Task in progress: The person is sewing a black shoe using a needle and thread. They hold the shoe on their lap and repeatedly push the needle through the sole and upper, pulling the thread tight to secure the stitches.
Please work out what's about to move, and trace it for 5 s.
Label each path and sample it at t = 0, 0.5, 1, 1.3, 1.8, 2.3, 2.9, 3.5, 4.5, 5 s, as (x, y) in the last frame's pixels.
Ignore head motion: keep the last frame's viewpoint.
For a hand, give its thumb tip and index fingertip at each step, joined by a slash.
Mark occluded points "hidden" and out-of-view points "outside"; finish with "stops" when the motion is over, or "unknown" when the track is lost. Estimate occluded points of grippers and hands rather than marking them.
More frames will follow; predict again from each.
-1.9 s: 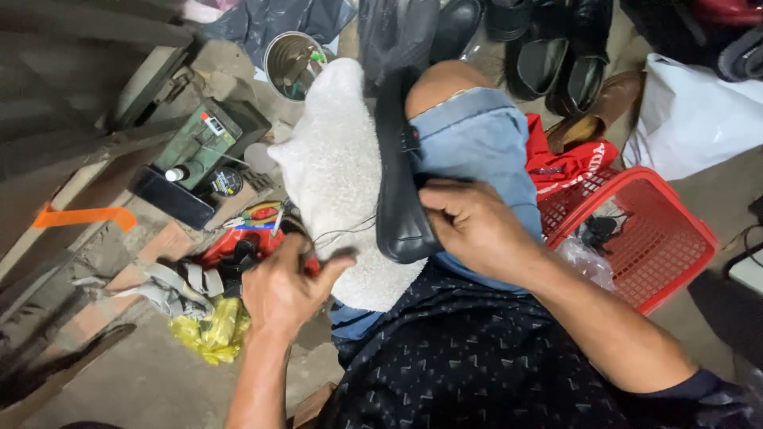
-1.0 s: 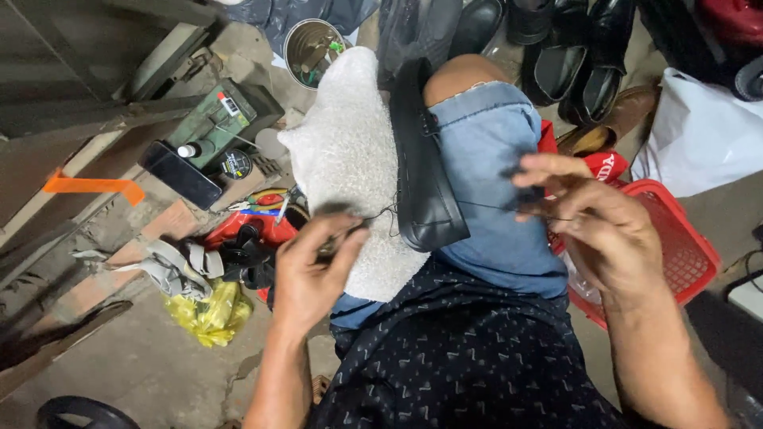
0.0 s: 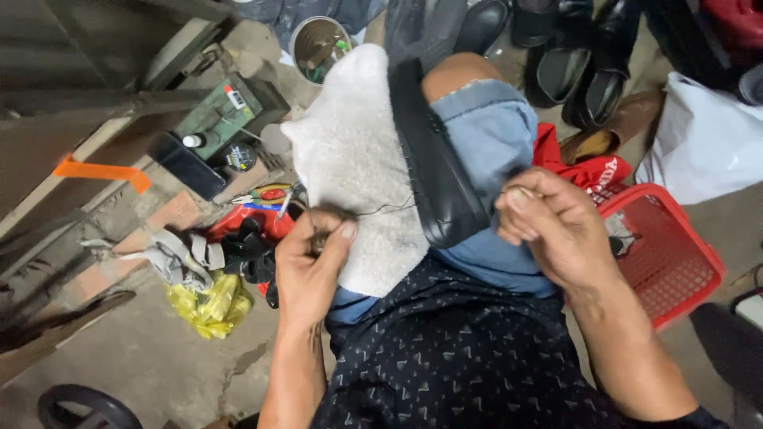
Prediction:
stitching awl needle: (320, 242) (354, 219) (369, 250) (381, 226) (379, 231) (384, 218) (381, 220) (383, 224) (349, 261) (129, 383)
black thread: (384, 210) (403, 208) (527, 212) (527, 213) (529, 215) (533, 216) (516, 205) (398, 209) (408, 219) (364, 226)
left hand: (350, 229)/(344, 239) (389, 202)/(380, 212) (409, 245)/(398, 247) (388, 218)/(372, 242) (392, 228)/(384, 234) (388, 215)/(386, 176) (392, 220)/(381, 210) (386, 224)/(388, 215) (376, 252)/(378, 256) (90, 369)/(127, 379)
right hand: (517, 193)/(503, 200) (645, 184)/(625, 195) (621, 189)/(603, 200) (616, 191)/(599, 200) (621, 191)/(605, 199) (609, 194)/(595, 203) (592, 187)/(593, 176) (470, 221)/(464, 204) (516, 206)/(527, 220) (529, 189)/(520, 202)

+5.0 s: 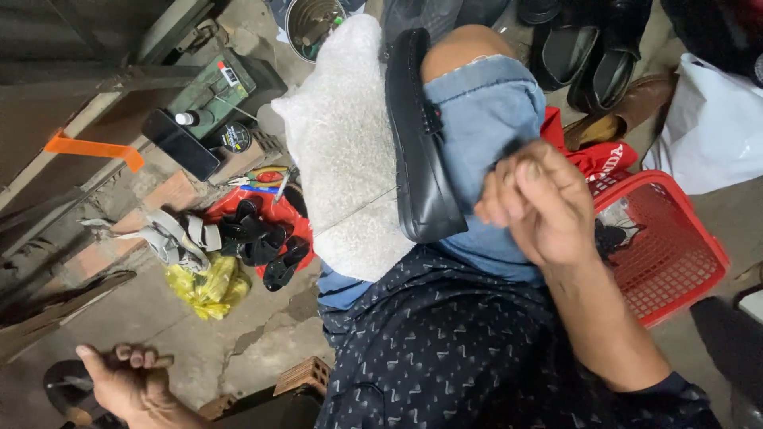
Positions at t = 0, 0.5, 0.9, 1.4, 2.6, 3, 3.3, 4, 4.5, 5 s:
black leather loafer: (420, 138) (420, 138) (420, 138) (420, 138) (439, 131) (422, 135) (410, 124) (430, 110) (424, 103) (413, 101)
stitching awl needle: (123, 361) (348, 252) (375, 244) (385, 245) (458, 214) (446, 216) (393, 208) (419, 214) (431, 205) (370, 178)
black thread: (355, 211) (393, 204) (520, 188) (529, 203) (377, 190) stops
left hand: (84, 346)/(121, 358) (379, 237)/(358, 191) (394, 235)/(409, 216) (405, 231)/(420, 218) (423, 259)/(439, 224) (406, 255)/(429, 226) (357, 248)/(381, 221) (380, 252)/(415, 213) (395, 239)/(432, 195) (363, 194)/(371, 185)
right hand: (523, 174)/(513, 187) (543, 161)/(546, 172) (610, 150)/(609, 163) (601, 182)/(601, 191) (523, 195)/(516, 193) (485, 212)/(497, 187) (439, 215)/(452, 215) (451, 219)/(464, 224) (451, 211)/(470, 219) (420, 217)/(439, 203)

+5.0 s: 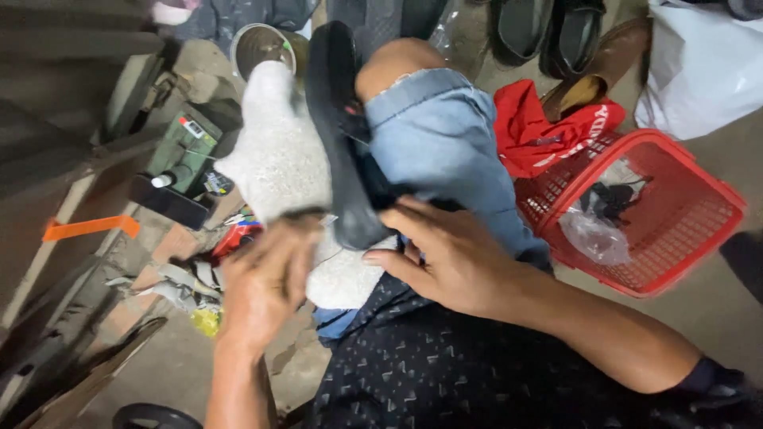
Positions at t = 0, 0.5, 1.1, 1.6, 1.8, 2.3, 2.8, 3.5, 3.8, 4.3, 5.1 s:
black leather loafer: (343, 141) (333, 141) (333, 141) (333, 141) (334, 142) (329, 142) (332, 142) (328, 150) (338, 150) stops
stitching awl needle: (322, 223) (289, 214) (283, 218) (306, 216) (309, 217) (308, 211) (311, 213) (245, 228) (241, 233) (267, 263) (307, 295)
black thread: (328, 256) (316, 263) (298, 268) (289, 269) (310, 258) (300, 261) (309, 255) (292, 237) (299, 238) (299, 237) (325, 256)
left hand: (318, 241)/(325, 229) (285, 227)/(294, 216) (280, 229)/(288, 217) (301, 228)/(309, 220) (303, 241)/(313, 211) (293, 232)/(307, 207) (291, 234)/(305, 214) (313, 255)/(274, 254) (316, 264)/(283, 263) (301, 256)/(285, 276) (339, 279)/(338, 285)
right hand: (376, 254)/(394, 234) (401, 187)/(391, 176) (395, 222)/(390, 215) (442, 226)/(419, 215) (380, 192)/(366, 184) (347, 202)/(333, 204) (380, 202)/(386, 207) (380, 204)/(383, 220) (404, 186)/(391, 187) (477, 212)/(491, 232) (370, 249)/(377, 181)

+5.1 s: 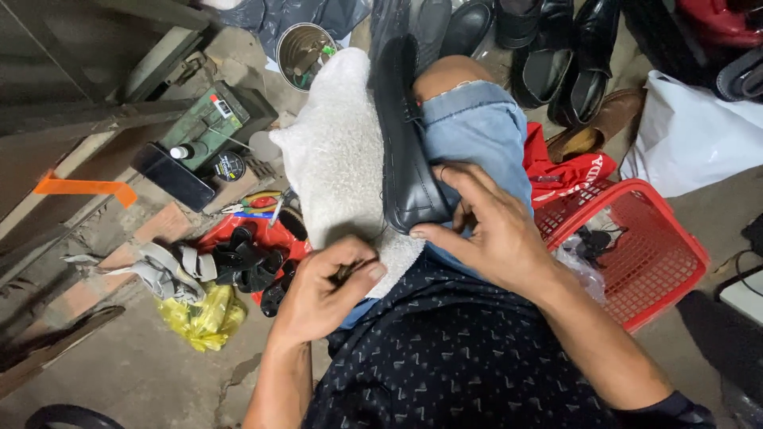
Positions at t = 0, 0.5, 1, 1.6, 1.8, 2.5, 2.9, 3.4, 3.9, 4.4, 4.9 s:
black leather loafer: (405, 138) (410, 148) (410, 148) (439, 127) (448, 126) (412, 129) stops
stitching awl needle: (343, 274) (322, 299) (364, 252) (391, 235) (418, 233) (136, 325) (146, 331) (345, 243) (334, 257) (351, 258) (390, 264)
black thread: (379, 232) (371, 243) (382, 231) (409, 203) (414, 196) (352, 205) (356, 190) (358, 186) (353, 186) (355, 187) (494, 169)
left hand: (378, 262)/(374, 268) (349, 274)/(332, 306) (374, 246)/(358, 275) (398, 218)/(387, 235) (412, 208)/(405, 207) (104, 321)/(140, 347) (139, 315)/(148, 313) (373, 221)/(362, 190) (354, 243)/(366, 225) (373, 238)/(387, 225) (406, 241)/(416, 218)
right hand: (417, 234)/(431, 174) (483, 162)/(464, 159) (465, 220)/(466, 182) (463, 227)/(468, 215) (470, 223)/(475, 207) (430, 216)/(438, 210) (508, 172)/(517, 150) (491, 219)/(486, 221) (485, 211)/(486, 215) (509, 163)/(497, 190) (627, 88)/(627, 112)

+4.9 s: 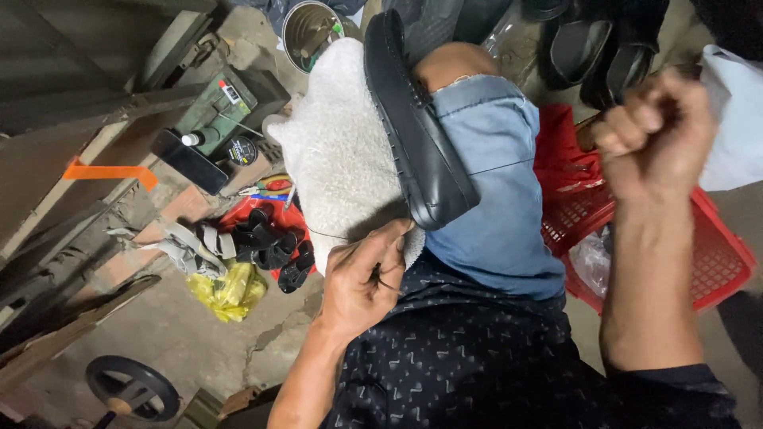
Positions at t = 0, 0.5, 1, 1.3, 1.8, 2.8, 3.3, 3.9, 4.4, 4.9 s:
black leather loafer: (415, 125) (415, 125) (414, 135) (427, 139) (426, 141) (408, 105) (406, 101) (389, 157) stops
stitching awl needle: (377, 272) (337, 251) (373, 241) (419, 249) (418, 243) (420, 210) (425, 201) (312, 226) (312, 222) (345, 204)
black thread: (501, 167) (496, 179) (385, 222) (321, 246) (321, 246) (321, 246) (321, 246) (332, 250) (336, 249) (351, 247)
left hand: (396, 247)/(405, 225) (364, 236)/(362, 205) (359, 288)/(362, 249) (383, 295)/(402, 264) (385, 289)/(405, 254) (394, 257)/(416, 212) (407, 246)/(423, 198) (310, 232)/(315, 228) (310, 230)/(318, 221) (342, 220)/(337, 213)
right hand: (662, 79)/(659, 107) (605, 148)/(591, 159) (441, 230)/(440, 214) (476, 224)/(463, 204) (470, 231)/(467, 222) (441, 223)/(464, 222) (441, 217)/(464, 216) (464, 210)/(455, 203) (435, 208)/(425, 206) (434, 247)/(420, 240)

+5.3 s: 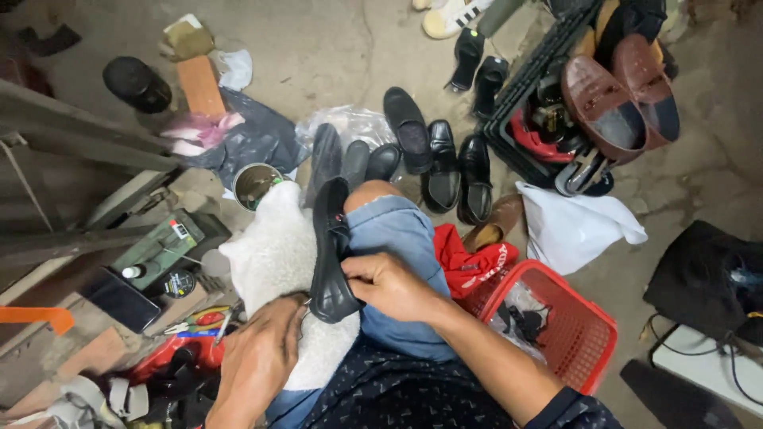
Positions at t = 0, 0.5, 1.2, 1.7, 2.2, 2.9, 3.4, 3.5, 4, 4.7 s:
stitching awl needle: (304, 304) (305, 297) (236, 316) (258, 347) (321, 305) (291, 404) (329, 316) (329, 315) outside (155, 414)
black thread: (312, 324) (314, 321) (284, 316) (393, 260) (399, 287) (297, 337) (349, 306) (422, 284) (305, 334) (307, 338)
left hand: (300, 314)/(300, 309) (300, 304)/(299, 305) (291, 336)/(246, 350) (292, 335)/(283, 352) (311, 307)/(314, 293) (305, 370)/(301, 400) (332, 309)/(323, 290) (337, 311)/(332, 292) outside (171, 395)/(167, 392)
right hand: (344, 285)/(329, 291) (352, 290)/(335, 286) (355, 281)/(358, 298) (429, 245)/(422, 239) (465, 276)/(461, 298) (390, 269)/(382, 270) (449, 250)/(446, 249) (450, 252)/(447, 253) (435, 245)/(436, 252) (377, 295)/(376, 282)

